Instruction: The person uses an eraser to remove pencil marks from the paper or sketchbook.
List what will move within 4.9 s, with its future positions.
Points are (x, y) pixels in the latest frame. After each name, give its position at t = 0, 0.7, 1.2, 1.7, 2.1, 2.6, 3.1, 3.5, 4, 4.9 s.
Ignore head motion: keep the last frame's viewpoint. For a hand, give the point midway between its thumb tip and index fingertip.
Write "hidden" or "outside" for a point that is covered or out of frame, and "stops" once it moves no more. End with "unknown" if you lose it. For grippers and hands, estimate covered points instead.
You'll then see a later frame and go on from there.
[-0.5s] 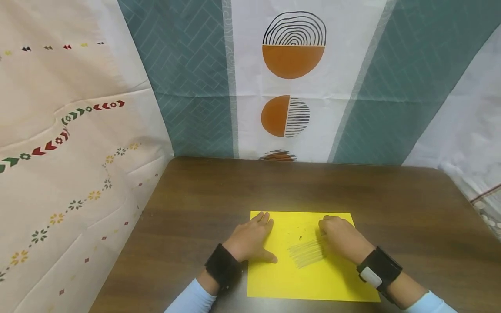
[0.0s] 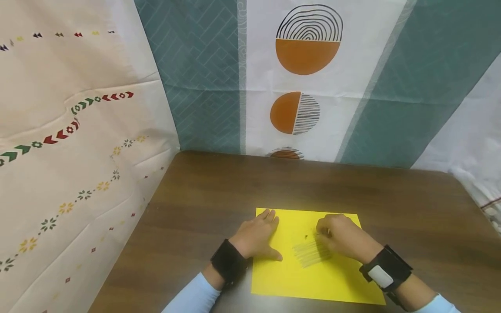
small eraser: (319, 233) (292, 244) (286, 245) (326, 238) (328, 239) (330, 240) (311, 238) (291, 243) (286, 243) (326, 238)
right hand: (318, 237) (292, 248) (290, 251) (328, 238) (329, 240) (327, 244) (311, 241) (290, 247) (288, 248) (328, 240)

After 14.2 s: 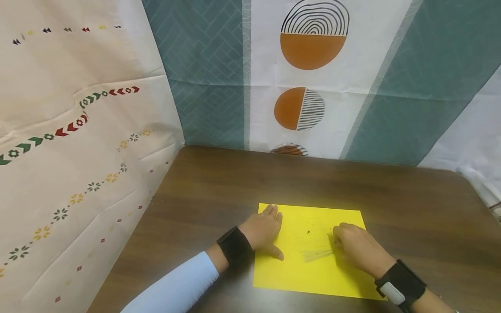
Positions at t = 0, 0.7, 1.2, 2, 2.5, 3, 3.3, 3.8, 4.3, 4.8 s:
small eraser: (337, 240) (333, 240) (290, 250) (338, 246) (339, 246) (329, 241) (311, 236) (312, 240) (330, 251) (331, 251)
right hand: (337, 244) (330, 244) (289, 253) (343, 251) (345, 253) (329, 246) (311, 239) (315, 244) (332, 254) (329, 253)

